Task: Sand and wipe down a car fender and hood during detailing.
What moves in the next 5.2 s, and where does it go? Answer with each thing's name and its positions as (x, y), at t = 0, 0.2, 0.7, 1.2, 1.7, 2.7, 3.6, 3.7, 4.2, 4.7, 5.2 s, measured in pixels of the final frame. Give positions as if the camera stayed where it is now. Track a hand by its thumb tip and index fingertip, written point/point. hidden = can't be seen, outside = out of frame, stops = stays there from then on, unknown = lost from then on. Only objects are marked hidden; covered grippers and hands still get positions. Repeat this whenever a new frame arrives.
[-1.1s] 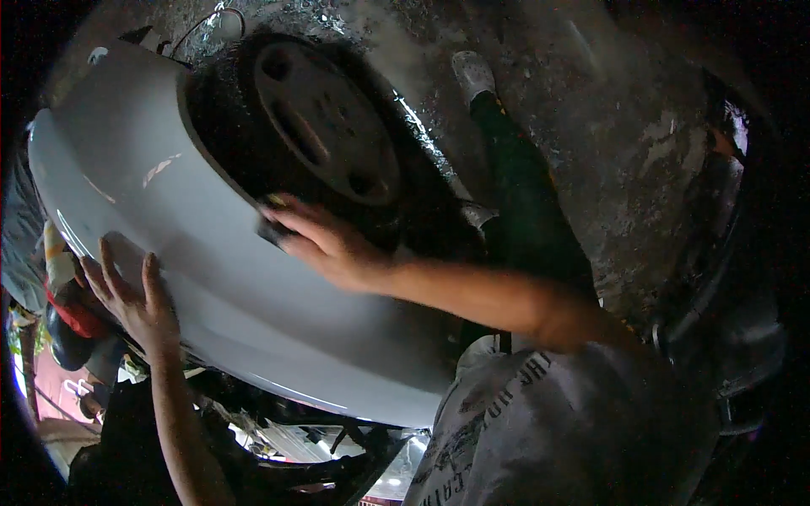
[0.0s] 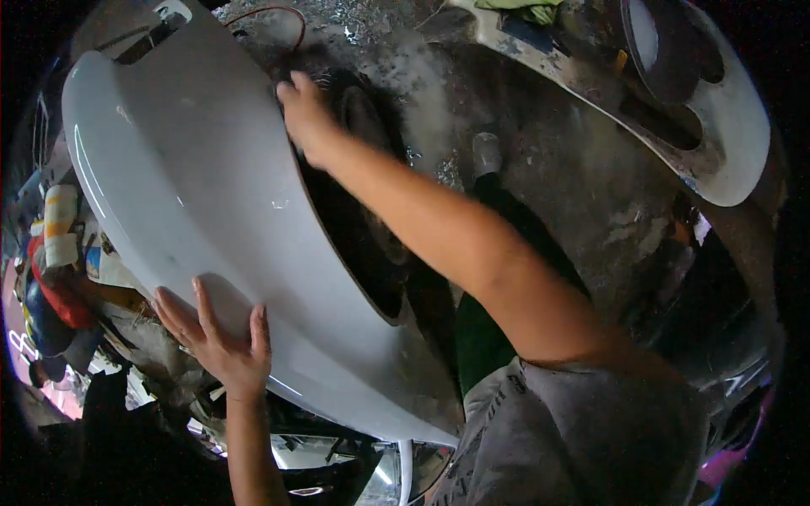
black sanding block: (290, 111) (289, 142) (296, 169) (290, 150) (325, 247) (292, 185) (288, 169) (304, 209) (396, 322) (404, 305) (397, 309)
right hand: (284, 84)/(291, 75) (277, 120)/(285, 105) (283, 142)/(289, 125) (279, 120)/(289, 108) (321, 241)/(317, 208) (283, 168)/(282, 148) (285, 162)/(287, 141) (305, 210)/(303, 179) (397, 336)/(391, 313) (401, 314)/(398, 301) (400, 314)/(398, 300)

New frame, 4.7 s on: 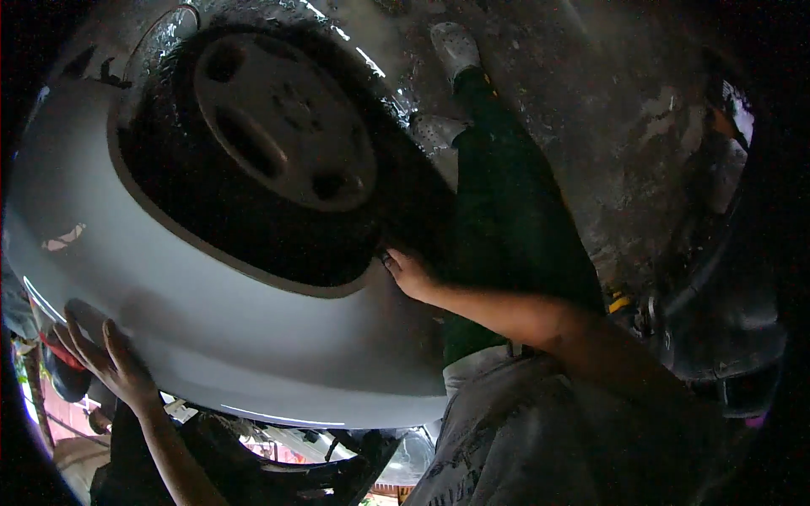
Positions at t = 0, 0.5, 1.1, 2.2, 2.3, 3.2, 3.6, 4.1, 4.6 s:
black sanding block: (385, 259) (379, 266) (385, 257) (252, 274) (288, 296) (130, 111) (139, 94) (215, 263) (463, 174)
left hand: (107, 327)/(72, 310) (98, 336)/(68, 317) (96, 336)/(68, 316) (101, 333)/(71, 313) (106, 338)/(68, 317) (122, 331)/(73, 315) (117, 330)/(71, 313) (116, 325)/(73, 314) (101, 209)/(116, 167)
right hand: (382, 271)/(378, 255) (384, 272)/(379, 254) (387, 264)/(384, 255) (285, 308)/(256, 268) (301, 315)/(270, 281) (114, 113)/(128, 104) (110, 94)/(128, 82) (230, 283)/(207, 242) (457, 152)/(453, 138)

